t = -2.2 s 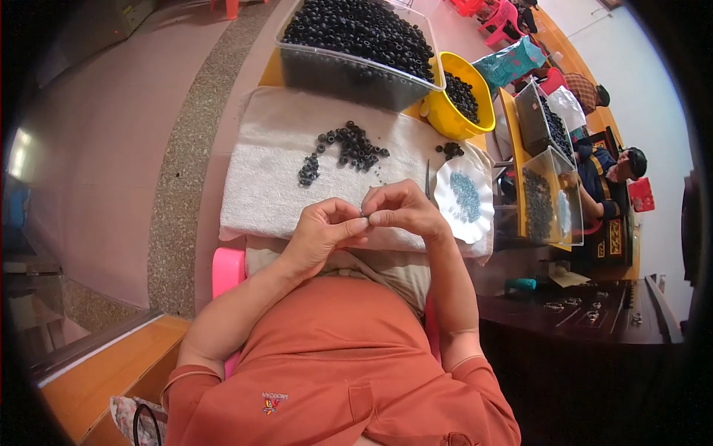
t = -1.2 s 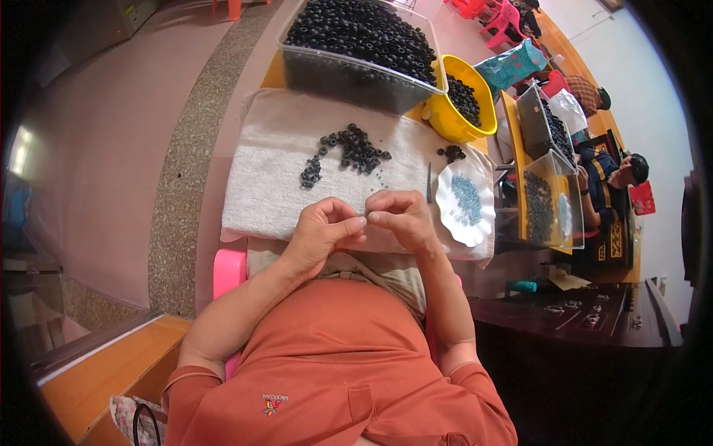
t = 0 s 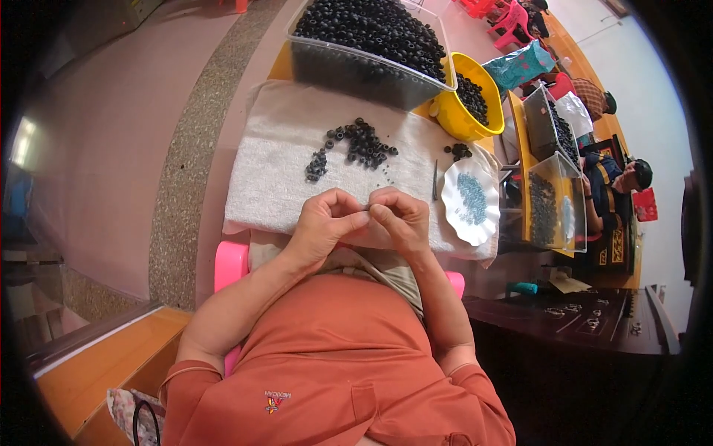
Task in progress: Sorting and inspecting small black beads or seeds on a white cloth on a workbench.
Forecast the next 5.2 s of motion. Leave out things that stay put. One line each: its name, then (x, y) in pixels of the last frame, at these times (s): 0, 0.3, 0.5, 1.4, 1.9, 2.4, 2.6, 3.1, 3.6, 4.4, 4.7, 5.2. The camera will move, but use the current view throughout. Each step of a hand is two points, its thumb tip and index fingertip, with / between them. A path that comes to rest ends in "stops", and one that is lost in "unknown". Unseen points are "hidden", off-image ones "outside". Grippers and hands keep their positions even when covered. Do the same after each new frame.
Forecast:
right hand: (372, 208)/(371, 208) (373, 209)/(370, 209) (372, 211)/(367, 209) (380, 221)/(377, 215) (380, 223)/(378, 216) (378, 223)/(378, 219) (378, 223)/(376, 219) (374, 226)/(371, 211) (363, 223)/(365, 206) stops

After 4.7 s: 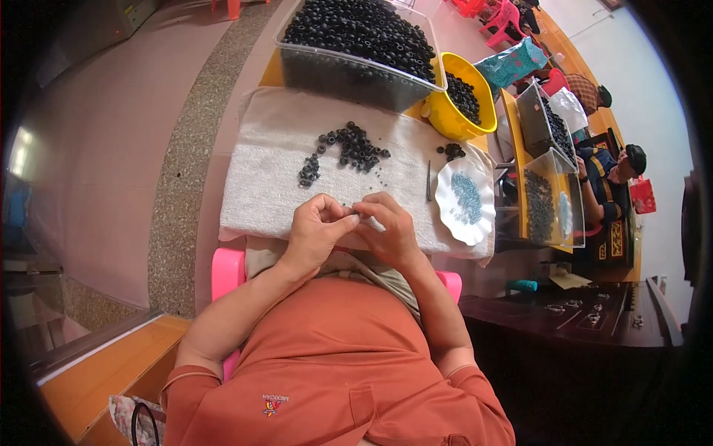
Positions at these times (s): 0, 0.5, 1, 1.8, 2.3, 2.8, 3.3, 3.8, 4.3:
black plastic ring cap: (355, 212) (354, 212) (357, 211) (386, 208) (382, 212) (425, 177) hidden hidden hidden
left hand: (354, 218)/(345, 215) (354, 218)/(345, 214) (355, 216)/(349, 212) outside outside (402, 276)/(406, 279) (349, 213)/(354, 210) stops
right hand: (356, 225)/(358, 206) (356, 224)/(358, 208) (358, 222)/(361, 205) (381, 216)/(387, 202) (381, 220)/(387, 206) (422, 184)/(430, 170) (479, 117)/(484, 109) (395, 164)/(394, 149) (388, 168)/(390, 159)

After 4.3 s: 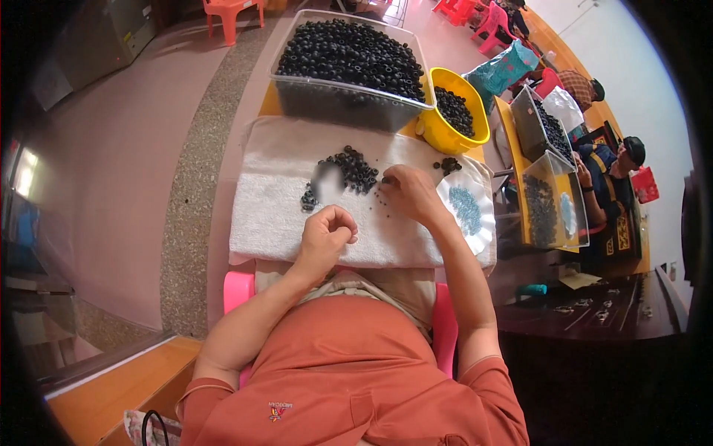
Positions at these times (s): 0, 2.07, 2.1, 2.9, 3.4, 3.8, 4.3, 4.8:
black plastic ring cap: (387, 180) (367, 225) (367, 225) (365, 227) (359, 220) (358, 219) (362, 223) (367, 229)
left hand: (348, 232)/(352, 228) (364, 231)/(362, 225) (364, 231)/(362, 225) (361, 229)/(361, 225) (358, 225)/(358, 220) (357, 219)/(357, 213) (359, 225)/(359, 218) (360, 232)/(360, 222)
right hand: (386, 188)/(388, 178) (373, 231)/(370, 225) (372, 231)/(370, 225) (375, 231)/(370, 225) (382, 217)/(379, 211) (367, 235)/(364, 218) (368, 234)/(362, 220) (366, 241)/(361, 227)

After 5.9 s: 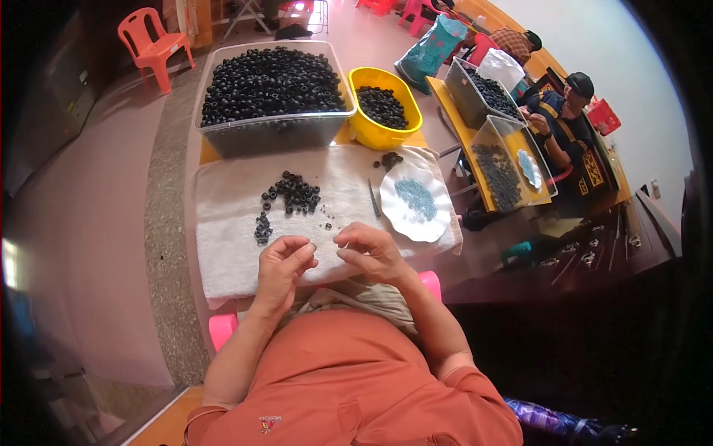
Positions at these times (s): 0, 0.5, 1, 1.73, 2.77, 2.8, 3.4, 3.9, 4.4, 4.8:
black plastic ring cap: (313, 246) (312, 244) (313, 243) (315, 245) (318, 245) (317, 245) (327, 251) (331, 259) (325, 253) (319, 247)
left hand: (308, 247)/(306, 241) (308, 246)/(306, 240) (308, 245)/(307, 240) (311, 246)/(310, 241) (315, 247)/(314, 241) (315, 247)/(314, 242) (322, 251)/(323, 247) (330, 263)/(326, 250) (322, 255)/(317, 248) (316, 246)/(313, 241)
right hand: (343, 254)/(337, 244) (388, 240)/(387, 231) (424, 221)/(423, 213) (413, 216)/(411, 209) (403, 204)/(405, 200) (400, 205)/(402, 202) (339, 247)/(335, 245) (337, 259)/(337, 262) (328, 262)/(320, 252) (342, 239)/(336, 228)

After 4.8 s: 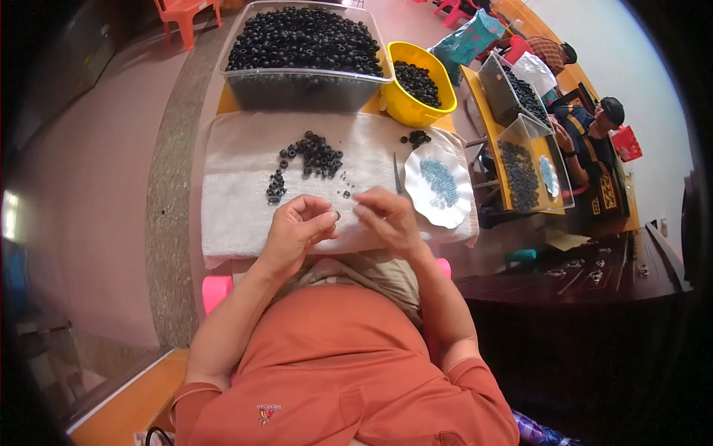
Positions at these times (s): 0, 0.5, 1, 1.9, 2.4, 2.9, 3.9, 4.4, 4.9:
small black insert: (346, 194) (343, 195) hidden hidden (341, 214) hidden hidden hidden hidden
right hand: (360, 211)/(355, 199) (354, 198)/(350, 192) (354, 203)/(347, 196) (350, 208)/(349, 203) (346, 219)/(346, 213) (345, 218)/(345, 216) (345, 216)/(340, 213) (343, 230)/(340, 214) (335, 230)/(339, 212)

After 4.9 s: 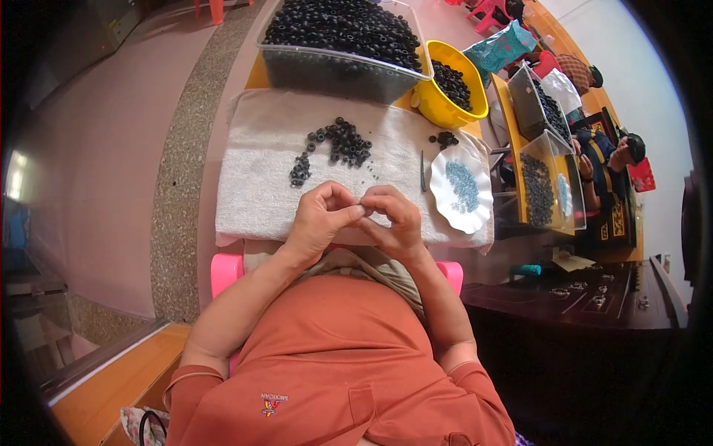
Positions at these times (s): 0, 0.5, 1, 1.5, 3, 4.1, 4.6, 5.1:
black plastic ring cap: hidden hidden hidden hidden hidden (376, 150) (372, 166) (367, 185)
right hand: (357, 220)/(364, 203) (360, 217)/(365, 198) (363, 215)/(372, 195) (363, 217)/(368, 199) (464, 112)/(468, 98) (379, 158)/(378, 146) (359, 212)/(365, 204) (359, 214)/(362, 206)

